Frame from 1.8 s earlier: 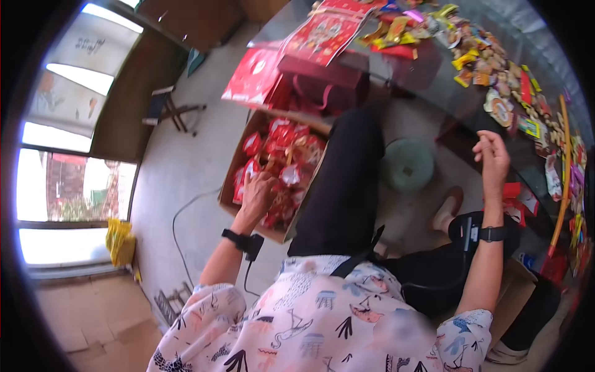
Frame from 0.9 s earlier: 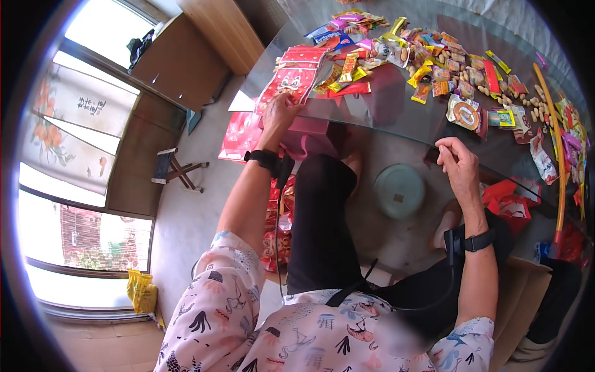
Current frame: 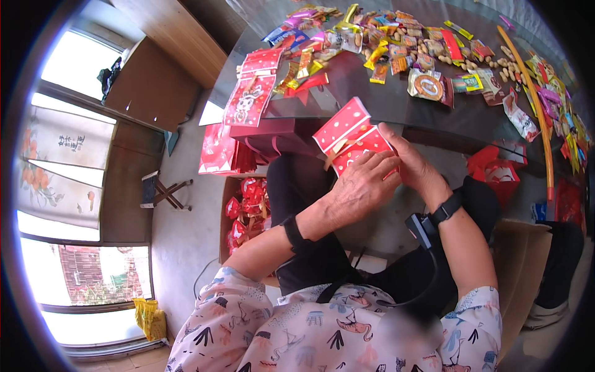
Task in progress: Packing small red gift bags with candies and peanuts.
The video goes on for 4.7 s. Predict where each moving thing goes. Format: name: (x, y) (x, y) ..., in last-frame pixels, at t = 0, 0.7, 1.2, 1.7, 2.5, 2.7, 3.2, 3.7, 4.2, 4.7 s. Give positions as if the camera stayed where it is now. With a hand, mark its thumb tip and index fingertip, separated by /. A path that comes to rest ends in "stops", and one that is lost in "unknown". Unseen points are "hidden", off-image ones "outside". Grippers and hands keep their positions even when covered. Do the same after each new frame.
red polka-dot gift bag with gold ribbon: (358, 144) (382, 164) (367, 154) (370, 148) (369, 159) (371, 154) (366, 155) (380, 153) (375, 152) (371, 147)
left hand: (389, 185)/(393, 176) (354, 131)/(353, 129) (354, 138)/(354, 143) (359, 144)/(351, 144) (355, 142)/(351, 137) (354, 140)/(356, 137) (350, 142)/(364, 141) (360, 155)/(365, 143) (368, 167)/(371, 149) (352, 165)/(362, 142)
right hand: (385, 122)/(362, 132) (393, 141)/(383, 138) (393, 140)/(394, 132) (396, 133)/(398, 133) (386, 143)/(385, 138) (392, 135)/(394, 127) (385, 145)/(382, 143) (391, 143)/(389, 146) (392, 141)/(389, 144) (400, 138)/(397, 142)

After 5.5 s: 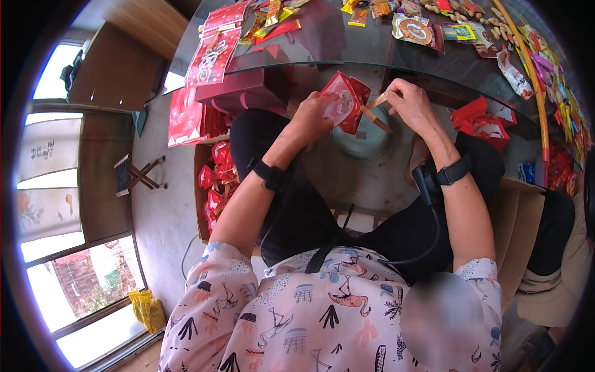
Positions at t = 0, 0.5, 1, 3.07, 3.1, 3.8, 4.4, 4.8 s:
red polka-dot gift bag with gold ribbon: (346, 102) (355, 117) (363, 120) (351, 102) (351, 103) (368, 110) (363, 113) (365, 109)
white snack packet with orange circle: (413, 30) (413, 30) (413, 30) (380, 108) (379, 110) hidden hidden hidden
dark red snack packet: (437, 37) (437, 37) (437, 37) (403, 107) (402, 110) hidden hidden hidden
yellow-green snack packet: (458, 33) (458, 33) (458, 33) (458, 33) (458, 33) (458, 33) (445, 43) (441, 36)
left hand: (329, 121)/(337, 96) (337, 126)/(349, 107) (343, 121)/(354, 116) (365, 121)/(369, 86) (366, 121)/(370, 87) (355, 124)/(367, 85) (348, 118)/(360, 86) (352, 115)/(363, 78)
right hand: (384, 93)/(389, 98) (365, 102)/(368, 92) (374, 98)/(374, 93) (408, 95)/(406, 93) (406, 97)/(405, 94) (407, 117)/(403, 111) (463, 45)/(451, 31) (442, 45)/(446, 41)

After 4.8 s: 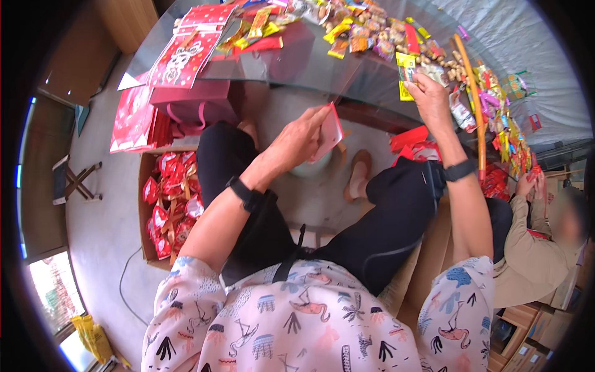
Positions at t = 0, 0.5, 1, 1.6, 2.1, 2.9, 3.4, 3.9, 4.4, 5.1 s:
red polka-dot gift bag with gold ribbon: (327, 134) (331, 134) (332, 139) (332, 151) (328, 135) (329, 130) (329, 125) (325, 135) (327, 131) (325, 144)
yellow-green snack packet: (406, 76) (336, 154) (326, 151) hidden hidden hidden hidden hidden hidden hidden
long yellow wrapped candy: (337, 31) (337, 31) (337, 31) (337, 31) (337, 31) (336, 35) (363, 29) (338, 130) (333, 141) hidden
orange and white candy packet: (359, 45) (359, 45) (359, 45) (359, 45) (359, 45) (376, 40) (388, 38) (363, 133) (355, 140) (337, 131)
left hand: (314, 139)/(330, 105) (317, 144)/(337, 111) (313, 144)/(338, 113) (315, 153)/(343, 123) (314, 139)/(329, 110) (316, 131)/(333, 105) (313, 132)/(327, 99) (316, 137)/(334, 106) (316, 131)/(336, 104) (316, 140)/(337, 113)
right hand: (405, 84)/(409, 81) (333, 143)/(333, 129) (350, 144)/(350, 139) (349, 158)/(352, 156) (374, 73)/(368, 55) (359, 38)/(352, 30) (375, 40)/(372, 41) (354, 139)/(351, 145) (344, 144)/(341, 151) (341, 143)/(332, 136)

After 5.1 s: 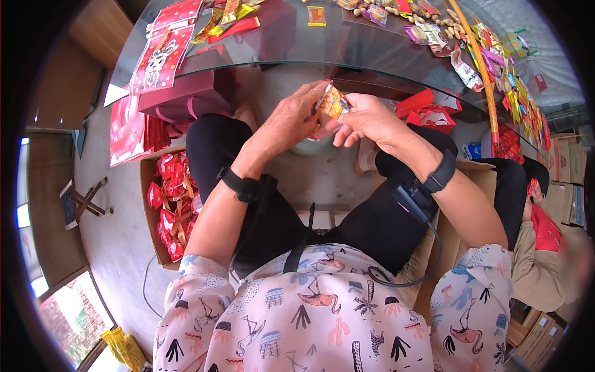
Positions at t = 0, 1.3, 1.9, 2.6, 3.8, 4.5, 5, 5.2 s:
orange and white candy packet: (332, 103) (322, 120) hidden hidden hidden hidden hidden hidden
purple-edged clear wrapped snack: (376, 14) (376, 14) (376, 14) (376, 14) (377, 16) (359, 103) hidden hidden
right hand: (339, 115)/(328, 110) (325, 125)/(333, 126) (347, 129)/(353, 132) (379, 55)/(374, 46) (370, 23)/(370, 13) (343, 96)/(340, 92) (346, 115)/(340, 93) (359, 111)/(349, 98)

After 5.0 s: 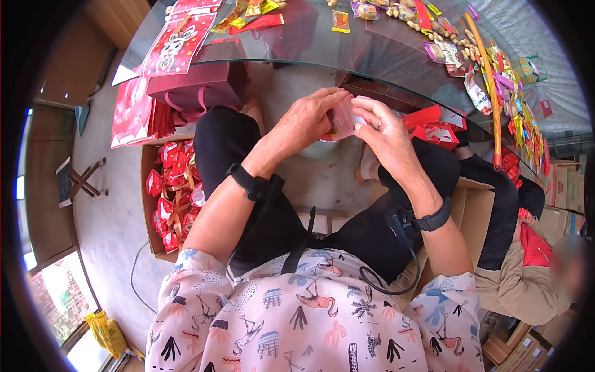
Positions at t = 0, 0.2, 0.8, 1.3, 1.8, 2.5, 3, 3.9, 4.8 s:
handful of peanuts: hidden hidden hidden (391, 21) (402, 32) (395, 30) (385, 29) (358, 106) hidden
right hand: (360, 124)/(355, 101) (372, 122)/(364, 108) (406, 34)/(407, 24) (390, 23)/(392, 12) (400, 36)/(395, 26) (383, 21)/(391, 14) (387, 37)/(383, 20) (357, 114)/(348, 107) (425, 104)/(421, 99)

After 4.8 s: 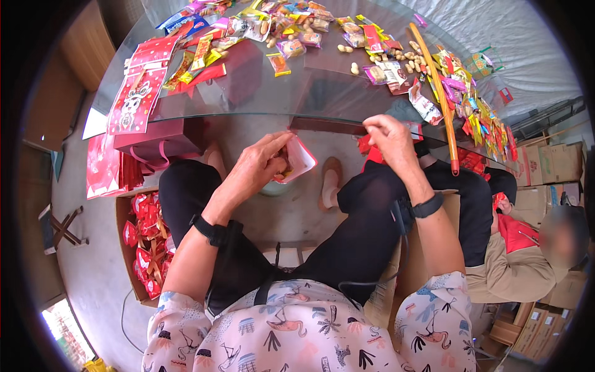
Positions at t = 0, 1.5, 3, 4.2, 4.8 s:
red polka-dot gift bag with gold ribbon: (294, 159) (289, 159) (282, 168) (330, 40) (329, 34)
purple-edged clear wrapped snack: (375, 74) (369, 94) hidden hidden hidden
left hand: (274, 162)/(294, 134) (280, 160)/(290, 132) (269, 158)/(285, 132) (318, 64)/(304, 48) (314, 23)/(312, 21)
right hand: (370, 129)/(366, 124) (384, 96)/(381, 91) (300, 157)/(306, 165) (381, 25)/(371, 24) (397, 35)/(363, 41)

